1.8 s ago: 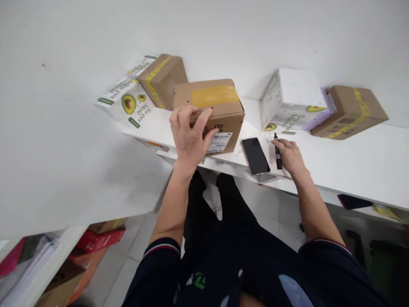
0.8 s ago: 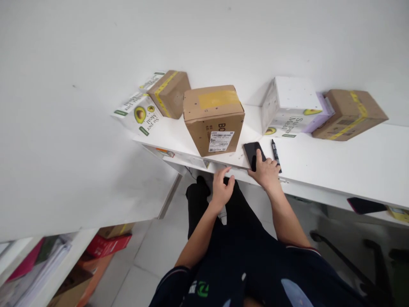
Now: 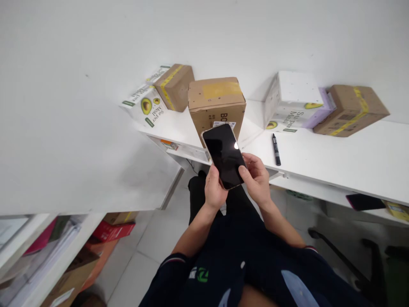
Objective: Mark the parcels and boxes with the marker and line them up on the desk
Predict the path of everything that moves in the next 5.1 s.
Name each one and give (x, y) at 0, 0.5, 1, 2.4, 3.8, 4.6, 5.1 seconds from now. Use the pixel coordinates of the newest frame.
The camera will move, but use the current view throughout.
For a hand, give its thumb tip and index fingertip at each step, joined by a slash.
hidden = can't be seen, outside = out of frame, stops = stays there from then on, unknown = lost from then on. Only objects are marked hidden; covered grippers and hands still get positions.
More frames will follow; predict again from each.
large brown cardboard box with white labels: (217, 109) (217, 109) (217, 109) (217, 109) (218, 109) (253, 95) (258, 96)
black smartphone: (224, 156) (223, 151) (227, 141) (232, 145) (260, 152) (257, 150) (260, 153)
left hand: (213, 164)/(225, 157) (204, 155)/(220, 150) (207, 143)/(222, 141) (217, 144)/(230, 143) (207, 143)/(200, 135) (256, 112)/(253, 98) (227, 112)/(219, 98)
right hand: (240, 167)/(243, 154) (238, 156)/(241, 148) (241, 147)/(245, 138) (231, 165)/(247, 139) (228, 138)/(233, 127) (257, 147)/(253, 147) (231, 152)/(228, 152)

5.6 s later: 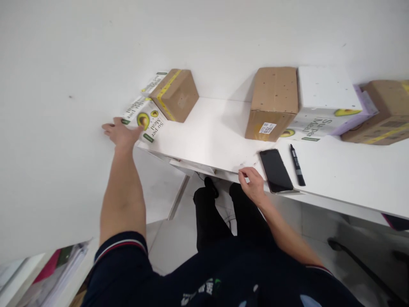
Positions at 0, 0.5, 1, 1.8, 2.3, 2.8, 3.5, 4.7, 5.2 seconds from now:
slim white Super Meal avocado box: (143, 119) (158, 123) (227, 160) (235, 160) (235, 162) (235, 168) (233, 167) (229, 164) (230, 158)
left hand: (145, 125)/(122, 121) (154, 135)/(142, 125) (215, 174)/(206, 153) (210, 160)/(202, 147) (209, 167)/(199, 152) (208, 183)/(204, 176) (206, 178)/(205, 182) (197, 180)/(203, 175) (208, 176)/(207, 174)
right hand: (242, 173)/(237, 174) (242, 173)/(238, 175) (256, 173)/(260, 159) (253, 171)/(263, 153) (259, 176)/(261, 159) (262, 188)/(260, 183) (258, 180)/(257, 185) (253, 192)/(256, 168) (254, 180)/(255, 158)

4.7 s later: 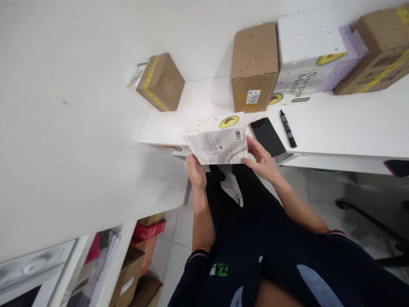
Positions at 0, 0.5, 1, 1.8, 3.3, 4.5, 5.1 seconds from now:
slim white Super Meal avocado box: (219, 139) (220, 134) (222, 136) (228, 145) (223, 128) (218, 126) (219, 128)
left hand: (190, 158)/(197, 154) (200, 152)/(201, 153) (194, 151)/(200, 147) (202, 161)/(201, 158) (234, 144)/(218, 136) (219, 133)/(214, 122) (220, 133)/(215, 122)
right hand: (243, 159)/(244, 137) (245, 150)/(243, 129) (246, 149)/(243, 131) unknown

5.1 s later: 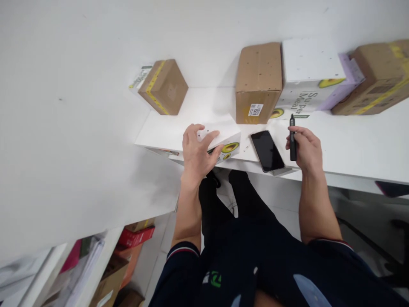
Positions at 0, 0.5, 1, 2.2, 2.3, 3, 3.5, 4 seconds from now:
black smartphone: (267, 151) (267, 151) (267, 151) (267, 151) (267, 151) (268, 150) (262, 160) (260, 177)
black marker pen: (293, 138) (261, 110) (251, 119) (290, 138) (289, 140) (286, 145) stops
left hand: (222, 144)/(217, 133) (224, 144)/(214, 134) (223, 144)/(214, 134) (219, 141)/(213, 133) (218, 141)/(213, 132) (229, 177)/(234, 172) (251, 174)/(254, 171) (249, 180)/(254, 174)
right hand: (292, 134)/(286, 129) (252, 104)/(244, 112) (240, 113)/(237, 122) (284, 131)/(281, 124) (288, 140)/(281, 132) (263, 160)/(274, 141) (256, 171)/(269, 149) (255, 189)/(269, 162)

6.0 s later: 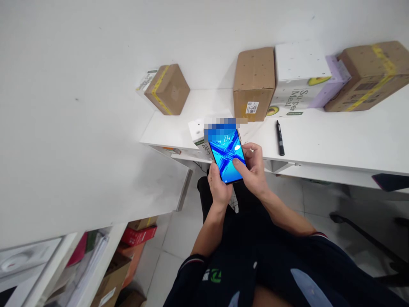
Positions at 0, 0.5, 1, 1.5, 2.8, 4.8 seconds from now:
black smartphone: (226, 153) (240, 153) (255, 153) (256, 139) (258, 142) (258, 142)
slim white Super Meal avocado box: (201, 136) (201, 136) (201, 136) (209, 134) (228, 83) (225, 88)
brown parcel with narrow yellow tape: (167, 90) (167, 90) (167, 90) (167, 90) (167, 90) (210, 136)
left hand: (213, 161)/(223, 158) (226, 159)/(234, 156) (250, 162)/(252, 158) (207, 153)/(191, 143) (224, 94)/(217, 88) unknown
right hand: (234, 159)/(243, 149) (241, 166)/(252, 147) (247, 172)/(263, 149) (254, 154)/(267, 132) (296, 144)/(302, 139) (229, 151)/(235, 134)

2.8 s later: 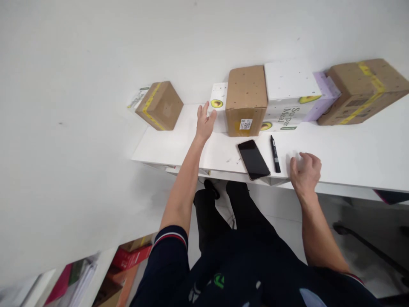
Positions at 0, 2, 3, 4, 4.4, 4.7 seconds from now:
brown parcel with narrow yellow tape: (160, 106) (203, 155) (208, 153) (208, 166) (201, 164) (204, 163)
right hand: (292, 161)/(298, 154) (223, 171)/(229, 152) (229, 174)/(232, 158) (230, 178)/(235, 155) (234, 173)/(230, 167) (234, 176)/(231, 175)

